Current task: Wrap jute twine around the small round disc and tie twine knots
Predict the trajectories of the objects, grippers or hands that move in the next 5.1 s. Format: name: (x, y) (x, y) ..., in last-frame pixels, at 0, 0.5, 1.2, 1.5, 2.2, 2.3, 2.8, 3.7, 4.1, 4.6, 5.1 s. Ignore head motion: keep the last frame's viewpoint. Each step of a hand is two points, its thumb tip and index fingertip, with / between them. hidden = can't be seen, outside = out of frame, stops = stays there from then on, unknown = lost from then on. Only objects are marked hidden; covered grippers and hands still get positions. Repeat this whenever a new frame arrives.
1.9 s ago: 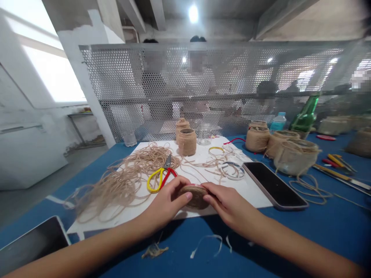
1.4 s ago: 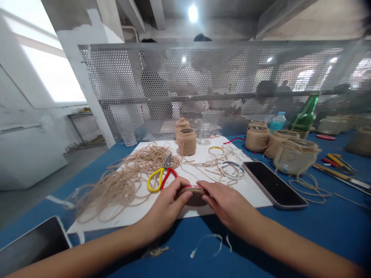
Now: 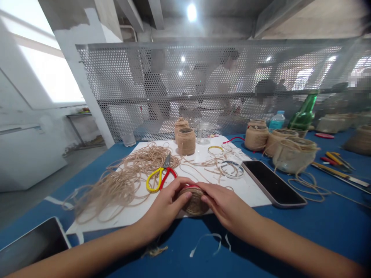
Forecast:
twine-wrapped round disc: (194, 201) (192, 198) (194, 194) (194, 197) (192, 192) (192, 192) (193, 190) (193, 193) (192, 188) (194, 191) (193, 194)
left hand: (191, 192)/(194, 186) (188, 186)/(190, 184) (187, 187)/(186, 183) (191, 194)/(194, 189) (187, 185)/(186, 185) (187, 185)/(186, 185) (184, 183)/(185, 183) (190, 188)/(190, 188) (184, 181)/(185, 180) (189, 189)/(189, 184) (189, 188)/(188, 190)
right hand: (204, 199)/(192, 189) (206, 197)/(197, 182) (207, 195)/(195, 190) (205, 200)/(194, 189) (208, 195)/(197, 180) (207, 195)/(198, 179) (207, 195)/(198, 178) (207, 196)/(196, 180) (207, 194)/(198, 176) (208, 195)/(197, 182) (206, 197)/(196, 181)

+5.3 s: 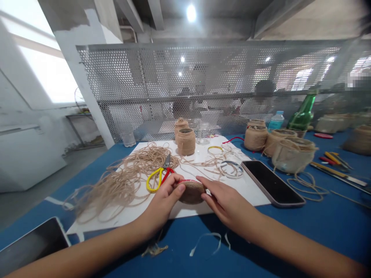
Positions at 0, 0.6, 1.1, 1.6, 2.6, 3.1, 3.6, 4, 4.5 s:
twine-wrapped round disc: (192, 192) (193, 190) (190, 194) (189, 187) (192, 187) (195, 192) (194, 198) (194, 200) (193, 195)
left hand: (185, 184)/(186, 187) (186, 186)/(186, 186) (192, 197)/(194, 195) (183, 184)/(184, 184) (183, 181)/(183, 182) (190, 186)/(191, 186) (190, 190)/(193, 185) (189, 189)/(191, 185) (191, 196)/(193, 194)
right hand: (206, 196)/(197, 180) (207, 194)/(197, 182) (206, 200)/(194, 184) (209, 192)/(199, 175) (207, 194)/(199, 177) (210, 196)/(198, 180) (207, 200)/(194, 180) (206, 199)/(196, 189) (207, 200)/(194, 190)

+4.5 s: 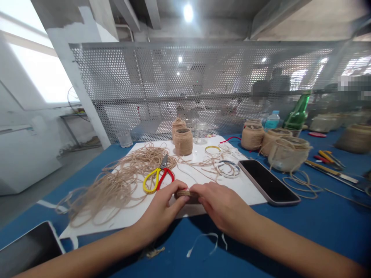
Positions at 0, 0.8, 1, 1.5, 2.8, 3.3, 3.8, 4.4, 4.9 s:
twine-wrapped round disc: (189, 196) (189, 192) (184, 186) (175, 183) (187, 198) (186, 201) (188, 198) (190, 196) (190, 194)
jute twine strand: (196, 179) (200, 181) (200, 181) (198, 171) (188, 189) (189, 181) (192, 181) (192, 177) (191, 176)
left hand: (187, 197)/(190, 195) (184, 191)/(185, 189) (180, 185)/(181, 183) (171, 178)/(172, 176) (186, 198)/(190, 197) (187, 200)/(192, 198) (188, 197)/(190, 195) (187, 192)/(187, 191) (186, 190)/(187, 188)
right hand: (203, 200)/(191, 191) (205, 196)/(196, 179) (205, 193)/(197, 176) (214, 177)/(211, 170) (199, 232)/(186, 225) (201, 205)/(191, 194) (205, 202)/(193, 192) (207, 194)/(196, 184) (209, 194)/(195, 183)

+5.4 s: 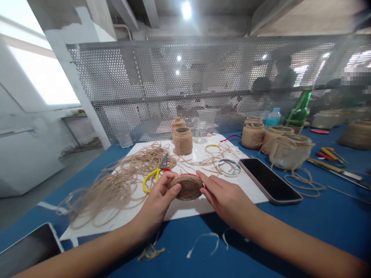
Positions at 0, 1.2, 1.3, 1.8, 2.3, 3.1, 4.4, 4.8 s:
twine-wrapped round disc: (188, 187) (191, 196) (191, 194) (189, 189) (191, 197) (189, 201) (189, 186) (188, 198)
jute twine strand: (191, 171) (187, 175) (187, 175) (189, 172) (190, 178) (191, 176) (195, 172) (199, 178)
left hand: (180, 184)/(181, 181) (187, 195)/(190, 195) (185, 193)/(188, 192) (179, 188)/(182, 187) (184, 199)/(190, 192) (185, 200)/(191, 189) (175, 187)/(179, 184) (187, 202)/(194, 194)
right hand: (203, 191)/(196, 175) (202, 197)/(193, 180) (203, 194)/(194, 177) (205, 191)/(196, 183) (201, 200)/(192, 190) (199, 203)/(191, 194) (205, 191)/(196, 182) (202, 205)/(193, 197)

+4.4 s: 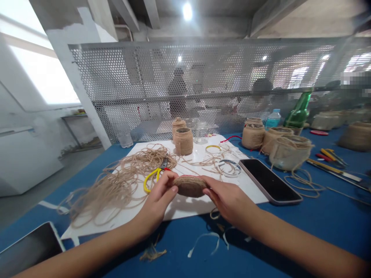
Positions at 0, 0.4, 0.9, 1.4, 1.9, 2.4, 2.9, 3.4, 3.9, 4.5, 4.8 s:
twine-wrapped round disc: (190, 186) (189, 198) (186, 195) (187, 194) (192, 195) (190, 190) (191, 187) (189, 181) (189, 183) (194, 185) (193, 192)
jute twine strand: (196, 172) (200, 178) (201, 177) (202, 177) (202, 177) (202, 175) (203, 173) (208, 185) (205, 174) (205, 172) (200, 176)
left hand: (177, 187)/(180, 184) (188, 202)/(195, 194) (181, 193)/(185, 189) (180, 189)/(183, 187) (185, 198)/(190, 194) (180, 189)/(185, 186) (179, 183)/(180, 180) (177, 178)/(178, 176) (176, 179)/(179, 179) (180, 184)/(185, 183) (186, 198)/(190, 183)
right hand: (206, 191)/(197, 182) (203, 205)/(194, 197) (201, 205)/(195, 195) (203, 202)/(193, 187) (203, 201)/(195, 187) (207, 200)/(194, 180) (216, 198)/(197, 176) (219, 192)/(202, 173) (216, 194)/(198, 175) (209, 191)/(200, 178) (205, 197)/(198, 194)

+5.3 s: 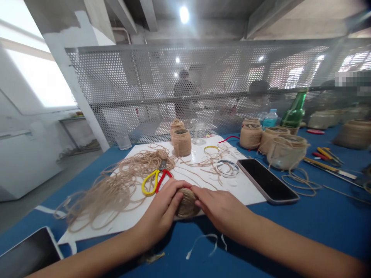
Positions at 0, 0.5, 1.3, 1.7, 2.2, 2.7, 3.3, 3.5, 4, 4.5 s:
twine-wrapped round disc: (186, 202) (183, 198) (187, 198) (187, 194) (187, 187) (188, 188) (187, 196) (188, 194) (186, 186) (188, 188)
jute twine strand: (201, 178) (203, 181) (197, 178) (197, 177) (196, 172) (195, 172) (193, 179) (193, 178) (189, 172) (190, 174)
left hand: (182, 195)/(192, 188) (175, 184)/(183, 182) (182, 197)/(185, 189) (181, 196)/(185, 192) (177, 186)/(180, 183) (175, 186)/(178, 186) (184, 201)/(190, 194) (181, 197)/(186, 192) (175, 187)/(178, 184) (176, 188)/(180, 188)
right hand: (198, 204)/(190, 193) (197, 207)/(190, 187) (204, 204)/(189, 189) (202, 200)/(192, 186) (205, 194)/(195, 181) (205, 196)/(195, 181) (205, 204)/(192, 192) (203, 204)/(190, 189) (208, 195)/(194, 180) (207, 198)/(195, 182)

